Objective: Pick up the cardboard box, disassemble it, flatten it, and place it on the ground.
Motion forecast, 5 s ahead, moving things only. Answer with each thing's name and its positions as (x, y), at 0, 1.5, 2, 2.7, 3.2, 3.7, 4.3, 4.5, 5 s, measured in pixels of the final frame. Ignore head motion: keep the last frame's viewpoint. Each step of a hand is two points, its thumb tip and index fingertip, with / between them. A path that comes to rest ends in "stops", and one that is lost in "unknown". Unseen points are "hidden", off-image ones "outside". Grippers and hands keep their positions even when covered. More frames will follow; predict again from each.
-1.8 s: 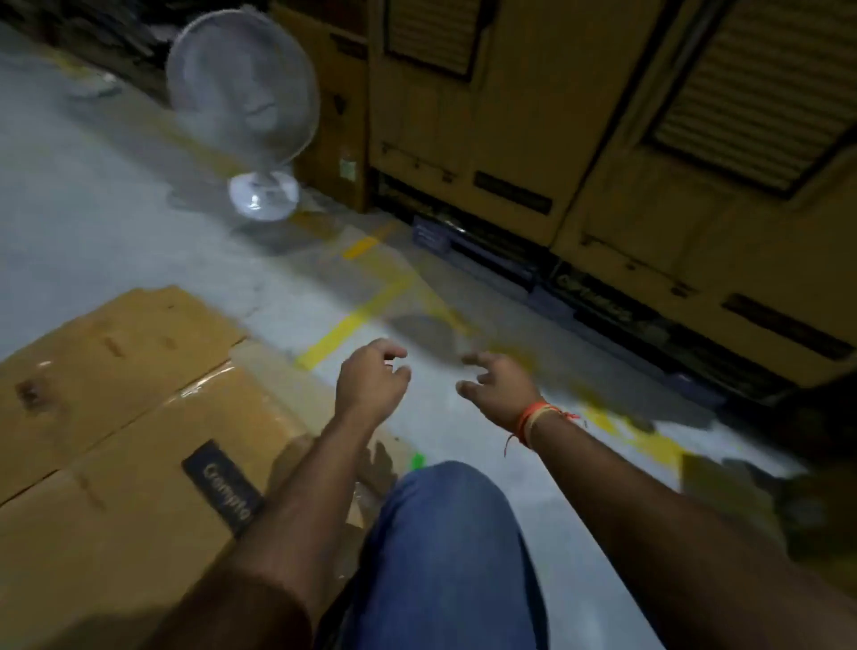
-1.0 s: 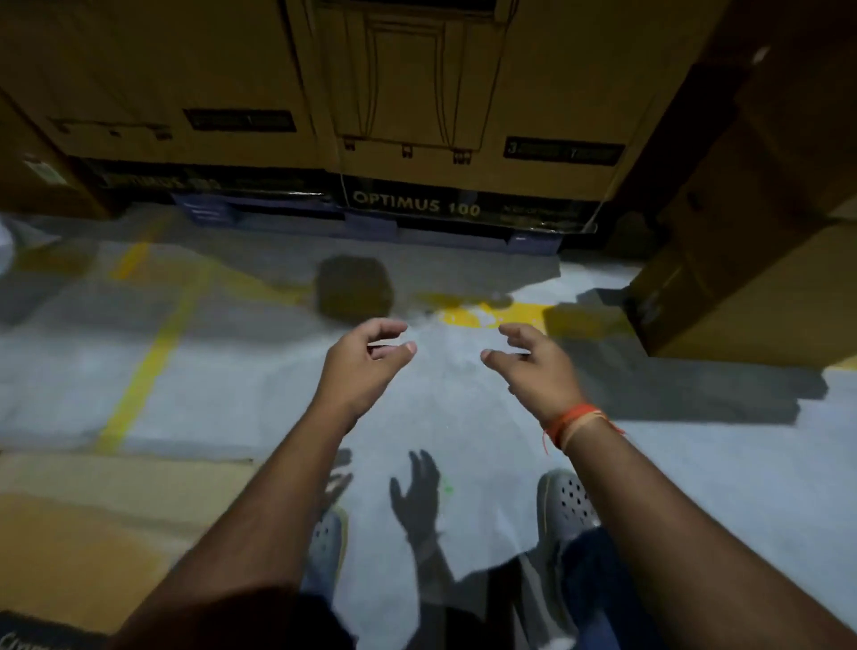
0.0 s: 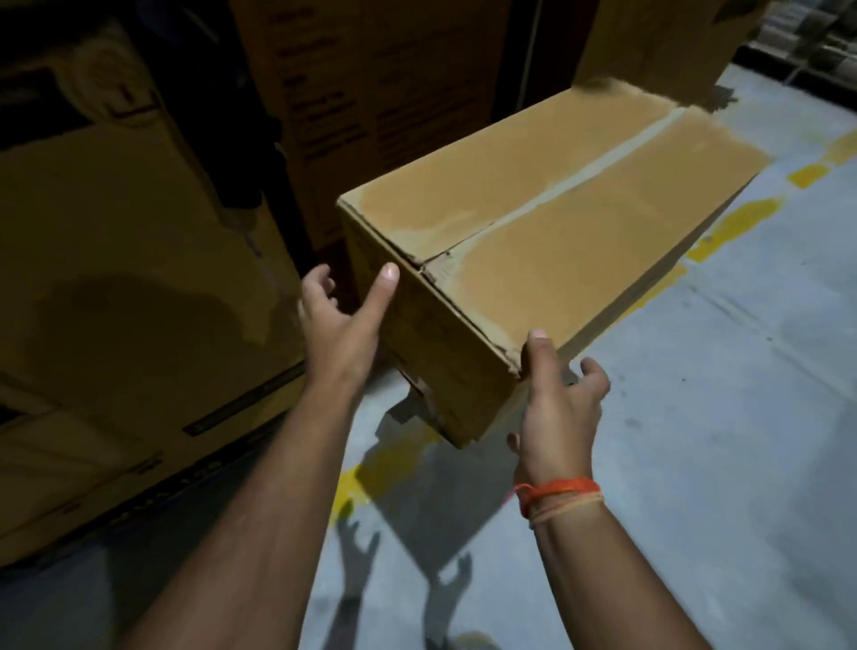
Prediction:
boAt cardboard box: (542, 241) outside outside outside outside outside outside outside outside
left hand: (389, 267)/(333, 259) outside outside outside outside outside outside outside outside
right hand: (543, 330)/(581, 351) outside outside outside outside outside outside outside outside

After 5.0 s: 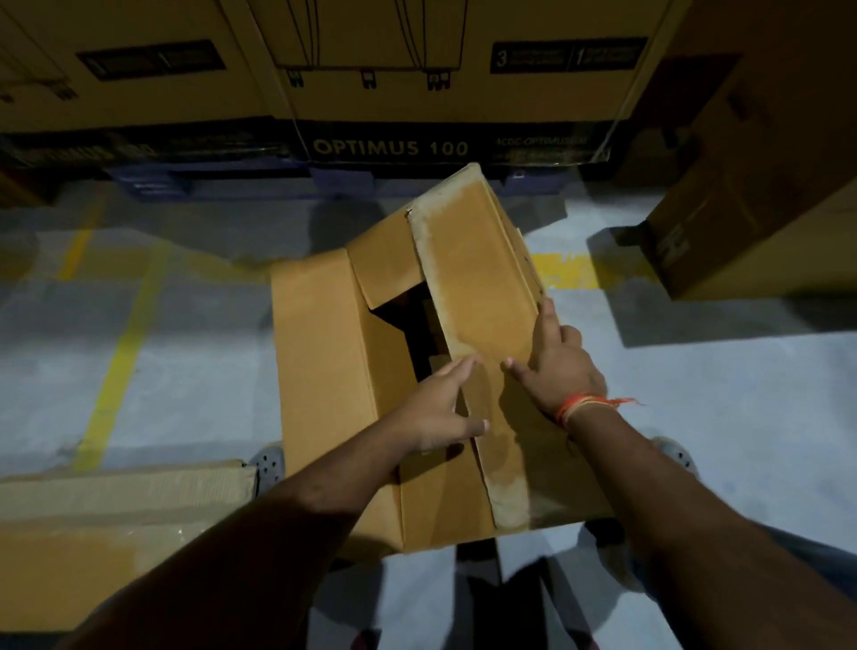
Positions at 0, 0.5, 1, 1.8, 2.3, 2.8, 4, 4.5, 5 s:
boAt cardboard box: (442, 369) (532, 349) (522, 354) (419, 359) (438, 345) (419, 351) (423, 368) (430, 408) (426, 368)
left hand: (492, 420)/(474, 352) (470, 396)/(462, 360) (428, 367)/(434, 348) (293, 386)/(255, 327) (361, 351)/(311, 325) (409, 415)/(400, 369) (453, 551)/(429, 453) (468, 526)/(429, 476) (404, 310)/(395, 304)
right hand: (506, 359)/(548, 297) (551, 420)/(586, 357) (582, 428)/(571, 370) (524, 451)/(554, 427) (521, 427)/(554, 420) (467, 427)/(478, 384) (479, 545)/(465, 438) unknown

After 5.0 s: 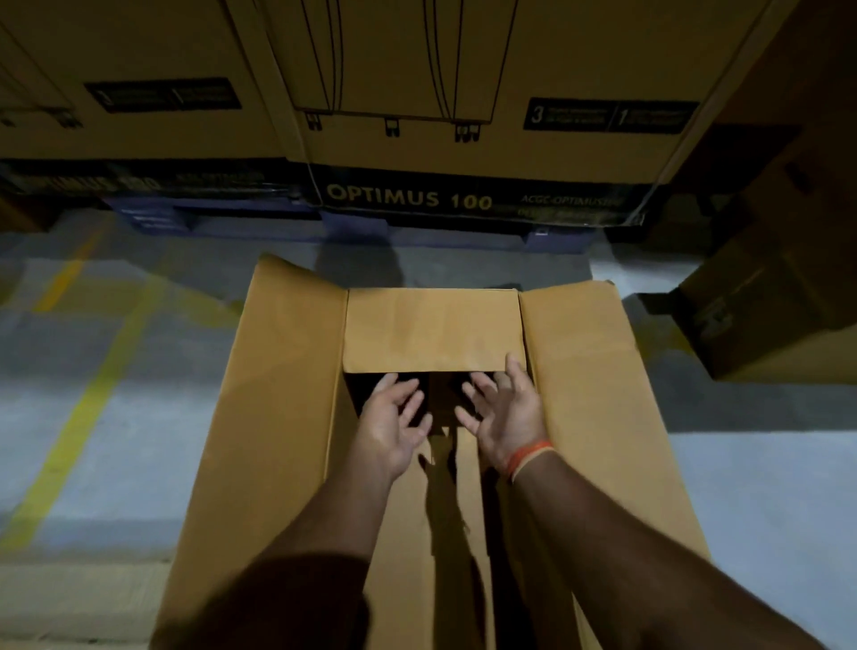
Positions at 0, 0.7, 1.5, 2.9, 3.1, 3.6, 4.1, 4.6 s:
boAt cardboard box: (435, 462) (432, 426) (478, 478) (506, 428) (522, 448) (532, 458) (525, 451) (485, 523)
left hand: (414, 387)/(403, 377) (402, 359)/(398, 276) (325, 505)/(322, 503) (274, 420)/(290, 422) (302, 430)/(315, 426) (339, 398)/(341, 403) (340, 401)/(329, 384) (309, 598)/(242, 603)
right hand: (507, 356)/(484, 367) (478, 353)/(484, 276) (490, 623)/(485, 520) (417, 573)/(426, 511) (502, 590)/(506, 514) (678, 485)/(711, 423) (739, 512)/(755, 484) outside/(783, 643)

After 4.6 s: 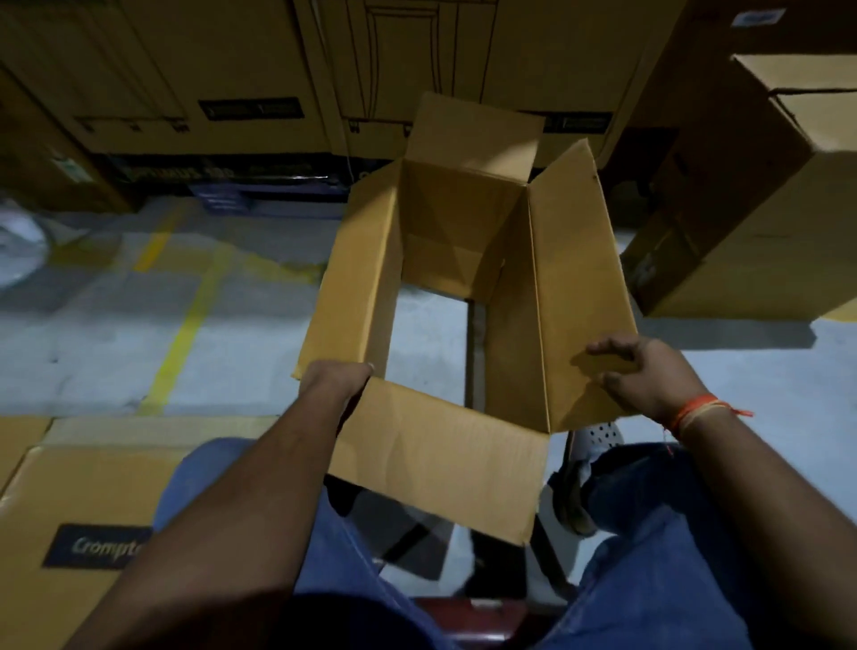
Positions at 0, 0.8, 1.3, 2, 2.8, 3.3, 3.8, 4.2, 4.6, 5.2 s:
boAt cardboard box: (462, 315) (455, 298) (455, 323) (479, 320) (465, 380) (466, 387) (449, 383) (432, 379) (415, 377) (423, 378)
left hand: (375, 365)/(335, 382) (415, 341)/(421, 348) (451, 343)/(453, 342) (478, 347)/(483, 336) (406, 392)/(394, 365) (488, 386)/(471, 352) (510, 384)/(476, 343) (487, 381)/(464, 345) (458, 426)/(452, 391) (448, 407)/(439, 379)
right hand: (602, 375)/(588, 346) (569, 409)/(548, 342) (508, 457)/(498, 366) (480, 478)/(475, 370) (506, 406)/(521, 389) (520, 386)/(563, 384) (524, 376)/(532, 391) (504, 376)/(513, 384) (503, 389)/(526, 385) (508, 384)/(523, 392)

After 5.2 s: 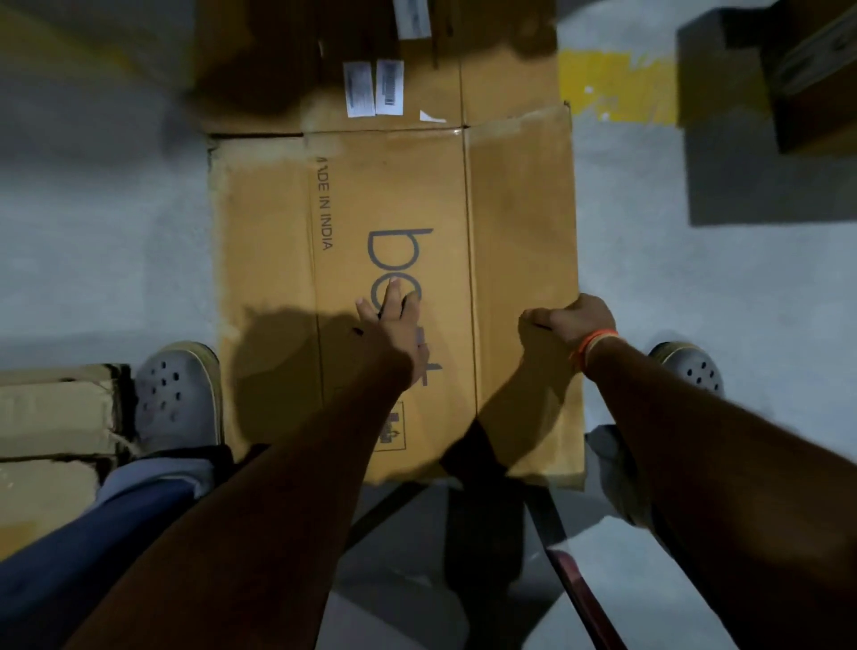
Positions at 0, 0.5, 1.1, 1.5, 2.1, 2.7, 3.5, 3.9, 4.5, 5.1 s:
boAt cardboard box: (391, 235) (388, 238) (392, 244) (324, 245) outside outside stops
left hand: (421, 339)/(406, 288) (269, 304)/(220, 309) (257, 307)/(237, 295) (75, 232)/(66, 224) outside outside unknown
right hand: (525, 307)/(549, 312) (466, 351)/(482, 314) (511, 341)/(509, 310) (489, 292)/(488, 259) outside outside unknown

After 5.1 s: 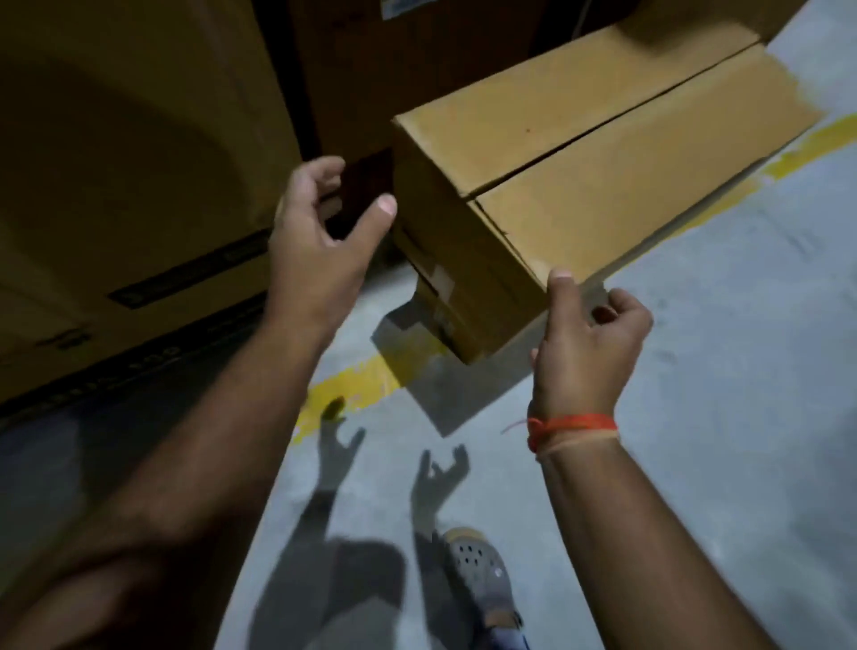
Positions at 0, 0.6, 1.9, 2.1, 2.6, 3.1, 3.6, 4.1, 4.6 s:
Crompton cardboard box: (589, 168) (610, 203) outside outside outside outside outside outside outside
left hand: (386, 196)/(346, 165) (464, 180)/(413, 163) outside outside outside outside outside outside outside
right hand: (570, 265)/(608, 287) (575, 274)/(582, 286) outside outside outside/(349, 630) outside/(298, 615) outside/(325, 610) outside/(333, 586) outside

